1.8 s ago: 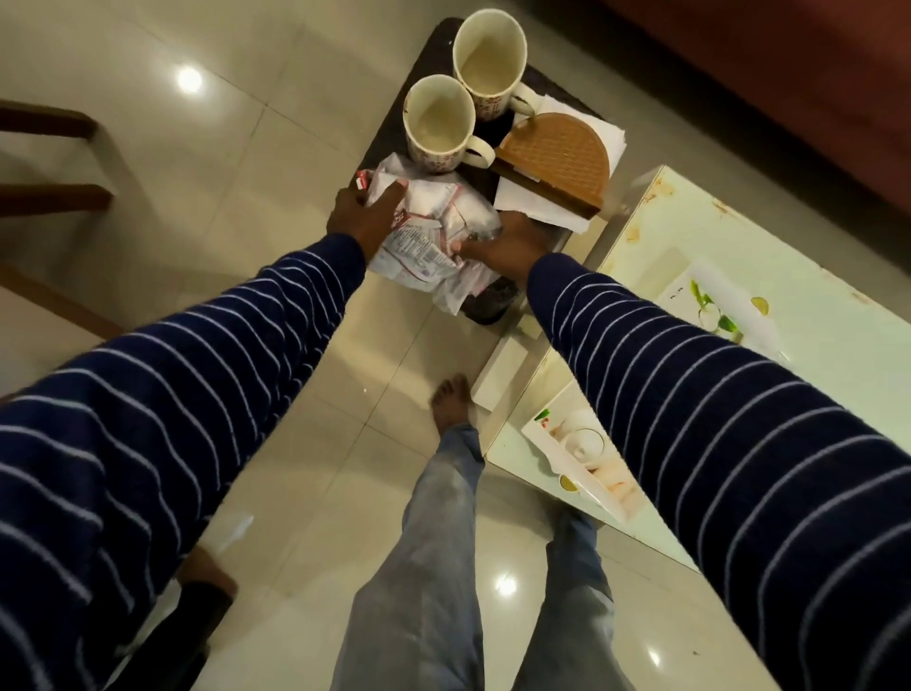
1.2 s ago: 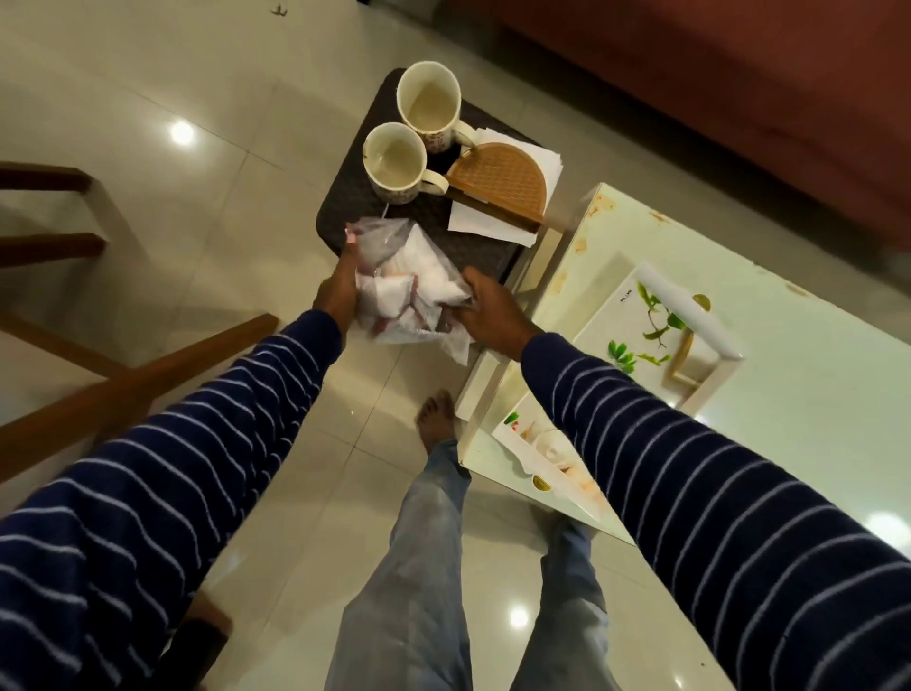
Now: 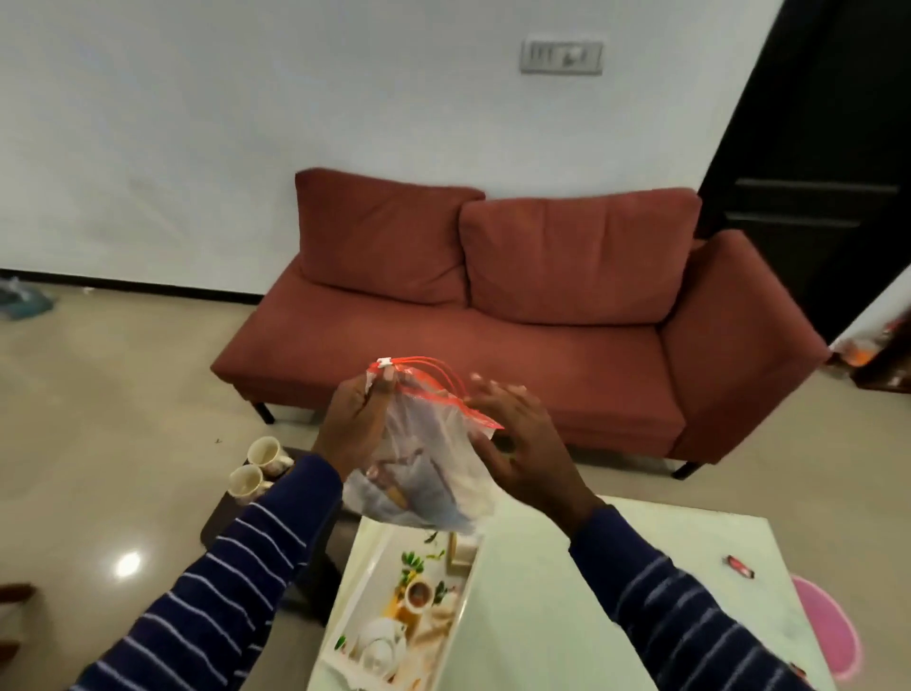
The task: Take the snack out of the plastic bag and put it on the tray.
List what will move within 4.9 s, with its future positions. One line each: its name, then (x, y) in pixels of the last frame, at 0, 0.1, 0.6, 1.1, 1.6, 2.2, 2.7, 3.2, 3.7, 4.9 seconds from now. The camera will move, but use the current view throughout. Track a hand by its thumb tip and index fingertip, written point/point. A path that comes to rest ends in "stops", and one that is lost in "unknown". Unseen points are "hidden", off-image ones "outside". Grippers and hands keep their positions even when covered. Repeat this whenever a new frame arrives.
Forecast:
clear plastic bag with red zipper: (421, 456) (444, 456) (508, 473) (426, 426) (479, 400) (508, 326) (499, 325) (532, 367) (595, 416) (539, 482)
left hand: (388, 361)/(403, 400) (419, 354)/(427, 393) (445, 283)/(454, 325) (387, 235)/(399, 263) (388, 130)/(402, 201) (351, 81)/(381, 148) (308, 86)/(352, 142) (401, 75)/(416, 173) (481, 128)/(489, 201) (555, 281)/(537, 298)
right hand: (471, 434)/(466, 401) (478, 387)/(469, 348) (455, 297)/(434, 269) (404, 244)/(392, 228) (470, 167)/(458, 186) (625, 163)/(614, 207) (675, 213)/(661, 250) (635, 213)/(609, 223) (557, 204)/(586, 256) (560, 383)/(533, 397)

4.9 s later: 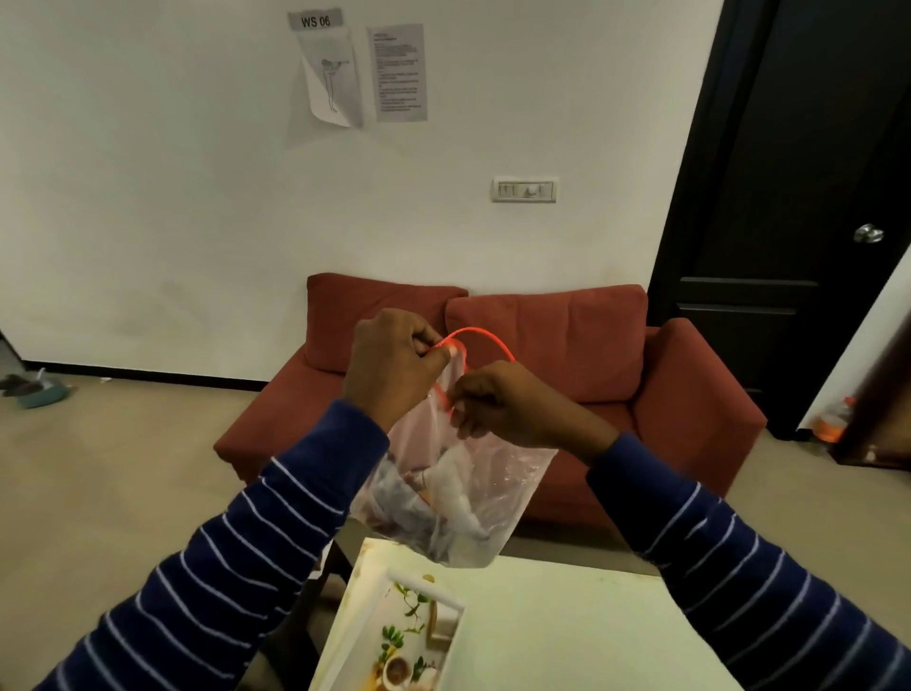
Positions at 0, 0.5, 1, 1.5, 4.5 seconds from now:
clear plastic bag with red zipper: (448, 470) (471, 487) (452, 499) (409, 540) (359, 624)
red and yellow aloo bhujia packet: hidden hidden hidden (414, 483) (383, 588)
left hand: (454, 343)/(444, 353) (458, 381)/(461, 374) (436, 414)/(449, 404) (365, 441)/(379, 432) (344, 633)/(345, 638)

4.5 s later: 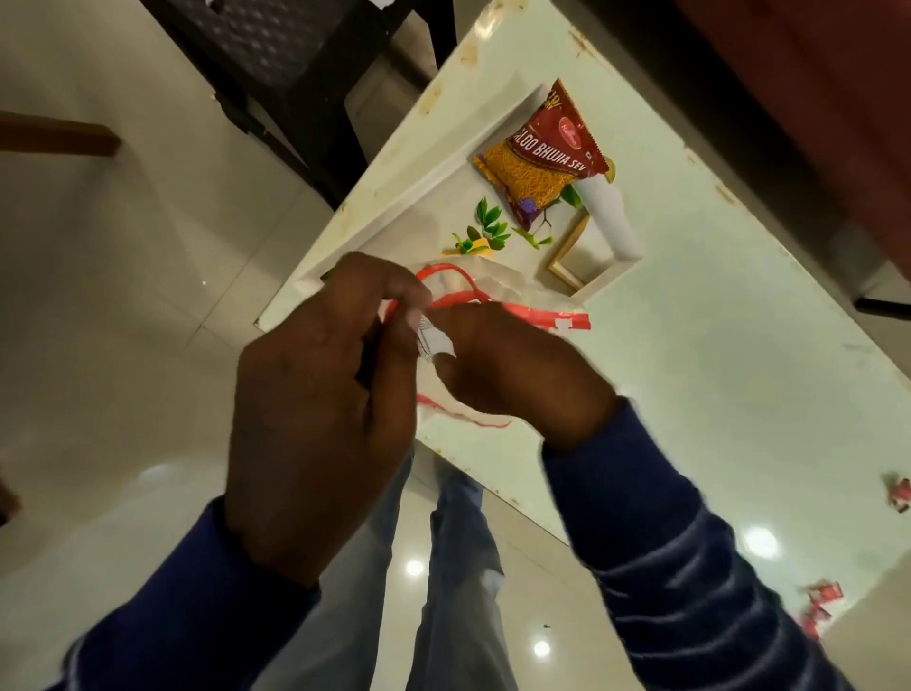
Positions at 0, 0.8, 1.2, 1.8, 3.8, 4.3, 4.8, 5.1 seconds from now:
clear plastic bag with red zipper: (477, 299) (423, 316) (421, 331) (448, 354) (474, 349) (421, 387) (430, 397) (432, 390)
salted peanuts packet: hidden hidden (497, 395) (615, 233) (605, 227) stops
red and yellow aloo bhujia packet: hidden hidden hidden hidden hidden (572, 331) (521, 238) (499, 239)
left hand: (422, 303)/(422, 305) (417, 354)/(428, 345) (371, 326)/(364, 313) (397, 364)/(383, 334) (416, 376)/(413, 345) (360, 361)/(353, 327) (380, 398)/(375, 346) (386, 390)/(377, 341)
right hand: (437, 341)/(420, 304) (433, 351)/(432, 343) (488, 421)/(461, 382) (620, 269)/(636, 198) (416, 369)/(422, 379) (580, 342)/(652, 304) (524, 248)/(551, 218) (503, 244)/(520, 196)

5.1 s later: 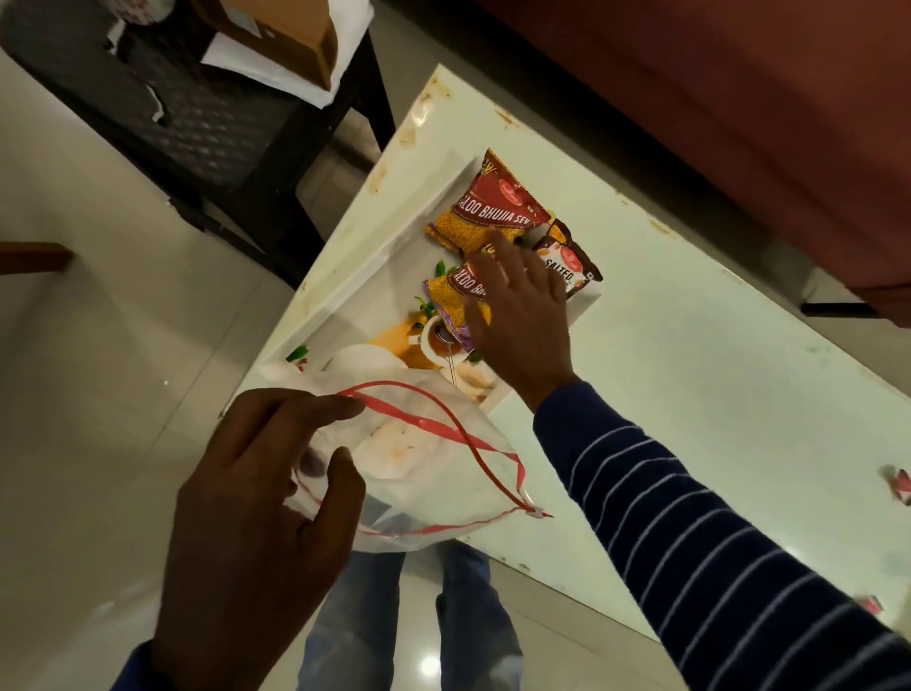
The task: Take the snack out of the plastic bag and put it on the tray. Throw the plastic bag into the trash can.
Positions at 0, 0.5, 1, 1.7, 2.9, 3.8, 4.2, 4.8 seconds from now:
clear plastic bag with red zipper: (413, 459) (415, 439) (498, 547) hidden hidden outside outside (845, 522)
left hand: (363, 467)/(347, 415) (367, 496)/(362, 411) unknown
right hand: (465, 300)/(474, 254) (496, 300)/(509, 242) unknown

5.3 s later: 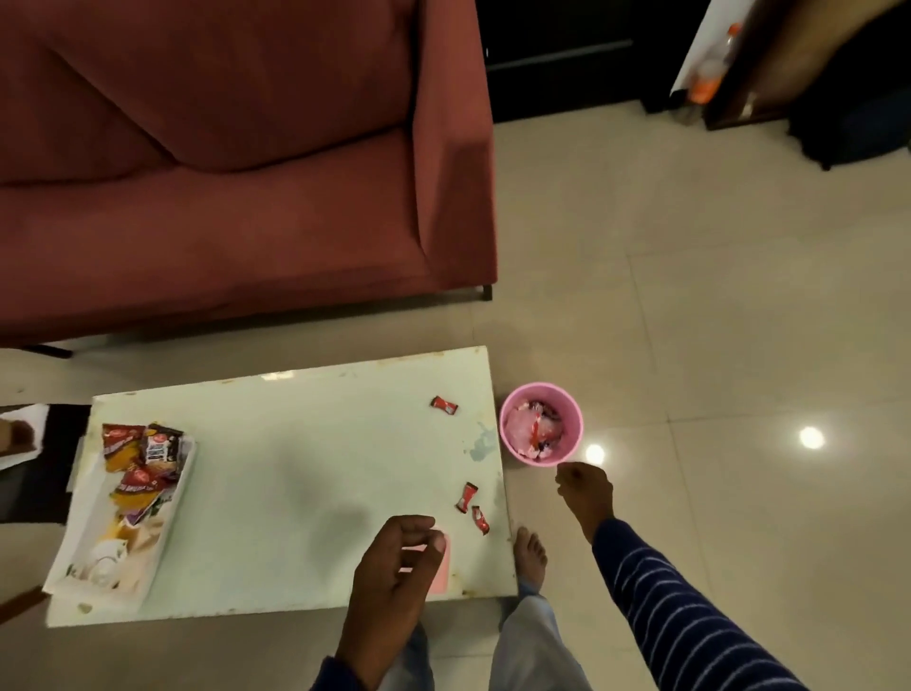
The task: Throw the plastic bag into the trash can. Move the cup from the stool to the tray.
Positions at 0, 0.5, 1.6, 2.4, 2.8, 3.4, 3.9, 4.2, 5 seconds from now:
white patterned mug: outside outside outside outside outside outside outside outside (39, 582)
left hand: (436, 544)/(434, 530) (160, 656)/(153, 650) outside outside outside outside outside outside (22, 601)/(33, 559)
right hand: (567, 473)/(559, 490) (409, 562)/(405, 568) outside outside outside outside outside outside (41, 592)/(47, 588)

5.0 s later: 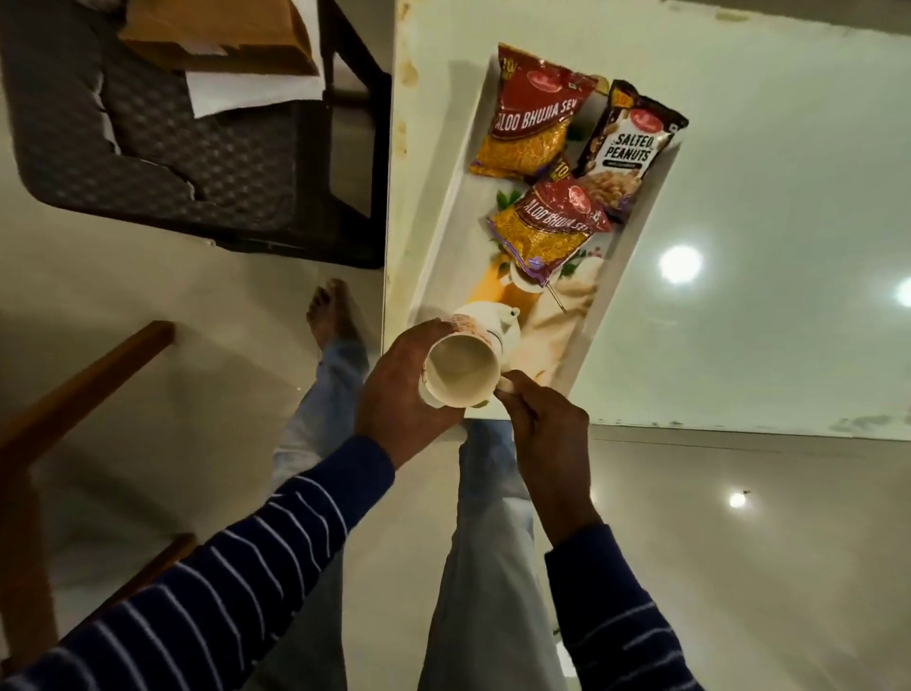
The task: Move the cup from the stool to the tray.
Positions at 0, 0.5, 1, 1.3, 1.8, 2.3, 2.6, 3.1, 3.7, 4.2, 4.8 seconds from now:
white patterned mug: (463, 366) (455, 351) (446, 346) stops
white patterned mug: outside outside outside outside outside (265, 24) (563, 317) (558, 392) (555, 385) (541, 369) hidden
left hand: (483, 401)/(455, 327) (468, 380)/(450, 314) (271, 275)/(189, 170) (60, 46)/outside outside (347, 99)/outside (579, 365)/(557, 262) (568, 423)/(552, 356) (560, 427)/(541, 350) (357, 210)/(294, 140) (137, 3)/outside
right hand: (507, 388)/(497, 381) (494, 375)/(483, 361) (403, 236)/(411, 172) outside outside (379, 65)/(369, 34) (619, 357)/(617, 330) (601, 419)/(595, 400) (596, 411)/(594, 384) (525, 252)/(536, 214) (270, 14)/(275, 4)

